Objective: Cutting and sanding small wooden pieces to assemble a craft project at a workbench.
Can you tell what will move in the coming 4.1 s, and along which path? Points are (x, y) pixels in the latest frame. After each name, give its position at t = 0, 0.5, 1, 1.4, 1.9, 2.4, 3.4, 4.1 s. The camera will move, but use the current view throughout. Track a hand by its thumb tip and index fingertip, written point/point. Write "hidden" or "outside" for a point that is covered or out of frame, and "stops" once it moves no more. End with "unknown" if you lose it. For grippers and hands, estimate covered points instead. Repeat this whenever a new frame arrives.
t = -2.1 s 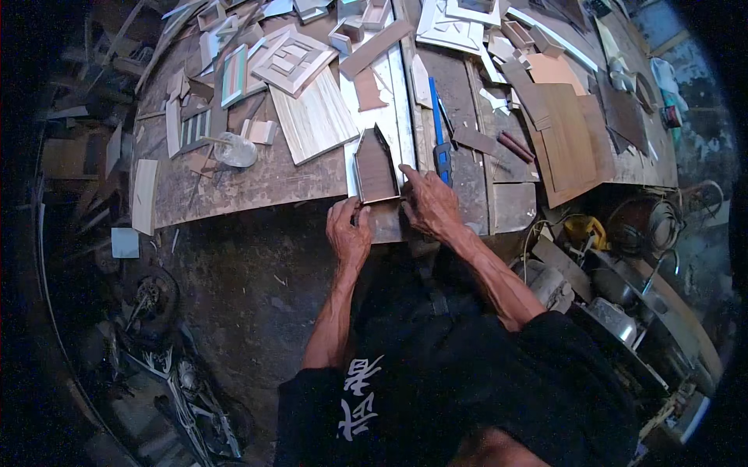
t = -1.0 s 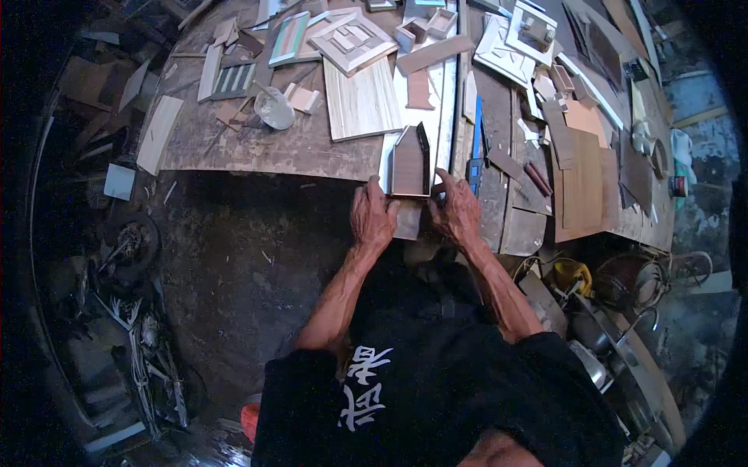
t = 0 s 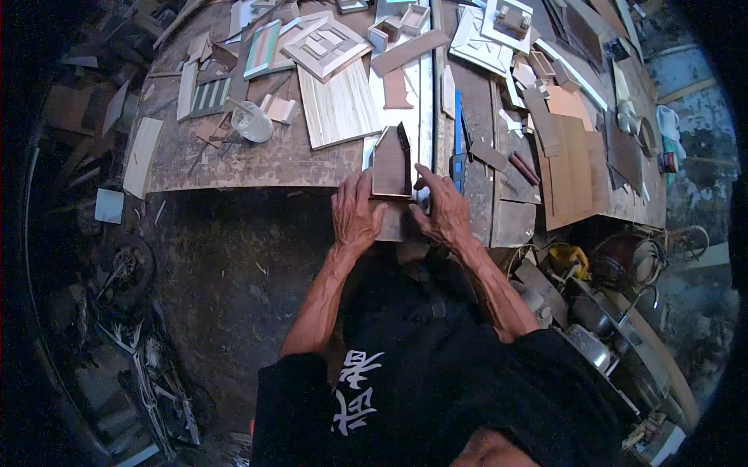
left hand: (381, 207)/(367, 172) (375, 201)/(378, 179) (376, 199)/(377, 178) (383, 205)/(382, 180) (397, 203)/(398, 194) (394, 201)/(397, 195) (395, 202)/(401, 190) (376, 200)/(370, 186)
right hand: (418, 207)/(420, 167) (406, 202)/(404, 168) (408, 200)/(407, 165) (429, 190)/(438, 159) (413, 185)/(423, 161) stops

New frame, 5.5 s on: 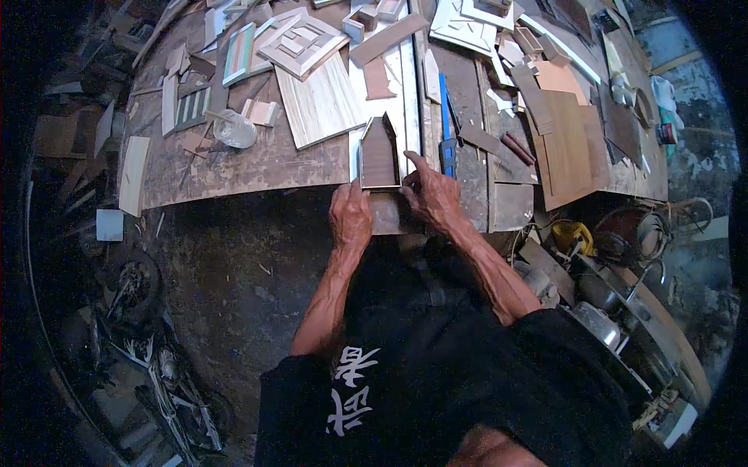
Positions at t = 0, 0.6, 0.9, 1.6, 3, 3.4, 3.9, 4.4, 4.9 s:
left hand: (364, 193)/(358, 181) (366, 195)/(360, 183) (367, 195)/(361, 183) (355, 156)/(352, 164) (365, 139)/(357, 146) (365, 143)/(355, 147) (369, 148)/(353, 119) (339, 179)/(316, 158) (383, 214)/(342, 185)
right hand: (406, 190)/(408, 155) (410, 190)/(408, 153) (412, 190)/(409, 153) (401, 162)/(409, 146) (402, 162)/(407, 147) (415, 157)/(419, 141) (417, 152)/(423, 121) (420, 154)/(426, 118) (433, 170)/(439, 138)

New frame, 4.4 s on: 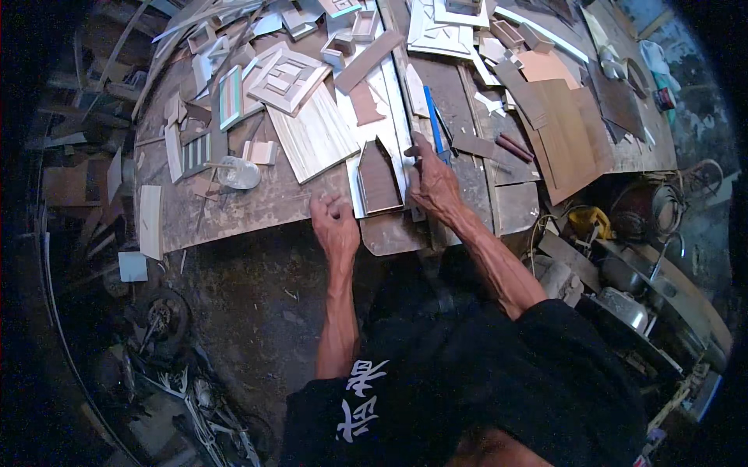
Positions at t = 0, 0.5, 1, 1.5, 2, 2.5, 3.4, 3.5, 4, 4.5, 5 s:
small dark brown house-shaped wooden box: (379, 179) (379, 179) (376, 178) (368, 178) (369, 179) (367, 180) (362, 184) (363, 184) (360, 181) (335, 160) (325, 138)
left hand: (344, 205)/(320, 188) (391, 233)/(347, 211) (402, 215)/(351, 205) (393, 214)/(336, 210) (390, 218)/(335, 212) (388, 216)/(331, 213) (385, 219)/(328, 218) (385, 217)/(330, 219) (382, 217)/(327, 220) (357, 193)/(306, 197) (347, 169)/(308, 169)
right hand: (417, 170)/(417, 134) (432, 184)/(433, 152) (462, 193)/(461, 159) (478, 190)/(477, 159) (475, 190)/(475, 157) (475, 191)/(474, 160) (479, 198)/(478, 168) (479, 199)/(478, 169) (483, 201)/(483, 171) (483, 199)/(484, 169) (473, 194)/(474, 164)

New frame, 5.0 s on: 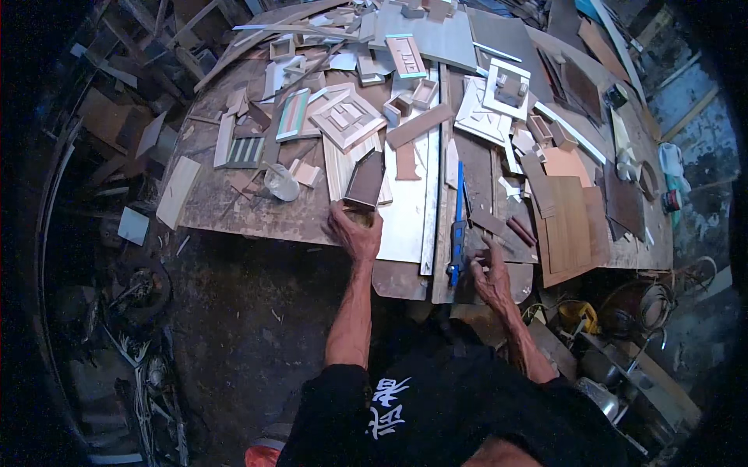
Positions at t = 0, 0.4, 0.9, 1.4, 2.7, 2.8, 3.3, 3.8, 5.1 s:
left hand: (374, 213)/(342, 202) (381, 214)/(338, 198) (378, 215)/(340, 196) (377, 215)/(341, 195) (372, 207)/(361, 192) stops
right hand: (476, 263)/(483, 238) (420, 224)/(424, 194) (389, 208)/(395, 177) (382, 211)/(382, 176) (386, 194)/(393, 183) (385, 196)/(395, 183) (382, 200)/(393, 188) (382, 197)/(392, 188) (379, 187)/(391, 188)

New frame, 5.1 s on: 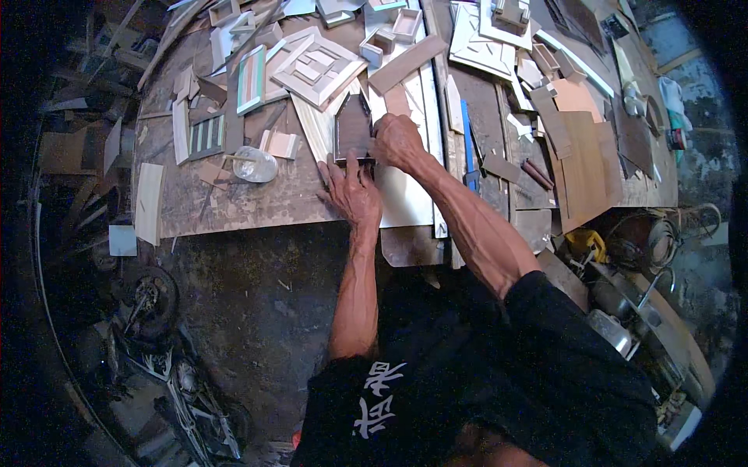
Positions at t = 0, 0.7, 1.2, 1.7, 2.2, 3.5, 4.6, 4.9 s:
left hand: (362, 171)/(351, 153) (377, 171)/(352, 154) (372, 173)/(352, 155) (370, 175)/(351, 155) (371, 174)/(351, 155) (371, 174)/(353, 155) (379, 165)/(316, 161) (381, 166)/(317, 163)
right hand: (370, 141)/(384, 139) (372, 139)/(380, 138) (371, 141)/(381, 138) (371, 138)/(381, 135) (372, 143)/(379, 141) (371, 142)/(382, 139) (394, 162)/(394, 138) (392, 165)/(395, 136)

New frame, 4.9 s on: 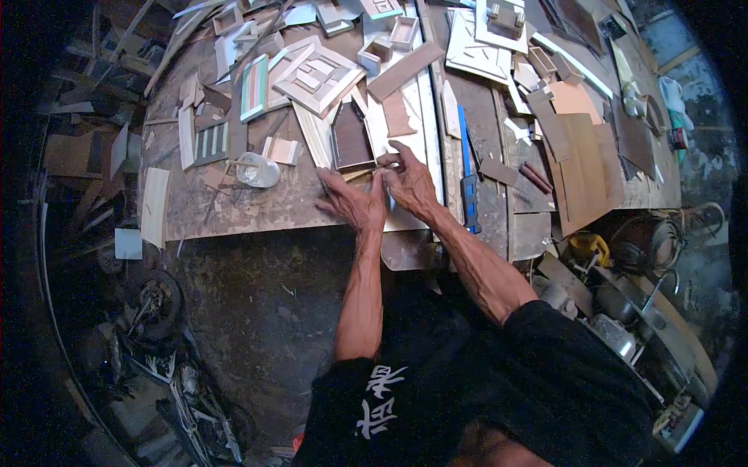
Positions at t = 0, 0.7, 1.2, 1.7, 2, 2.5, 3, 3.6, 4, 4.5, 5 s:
left hand: (380, 173)/(317, 170) (354, 180)/(322, 159) (360, 134)/(352, 143) (360, 137)/(346, 146) (367, 142)/(358, 148) (364, 139)/(351, 148) (366, 136)/(352, 145) (362, 170)/(351, 164) (363, 171)/(355, 171) stops

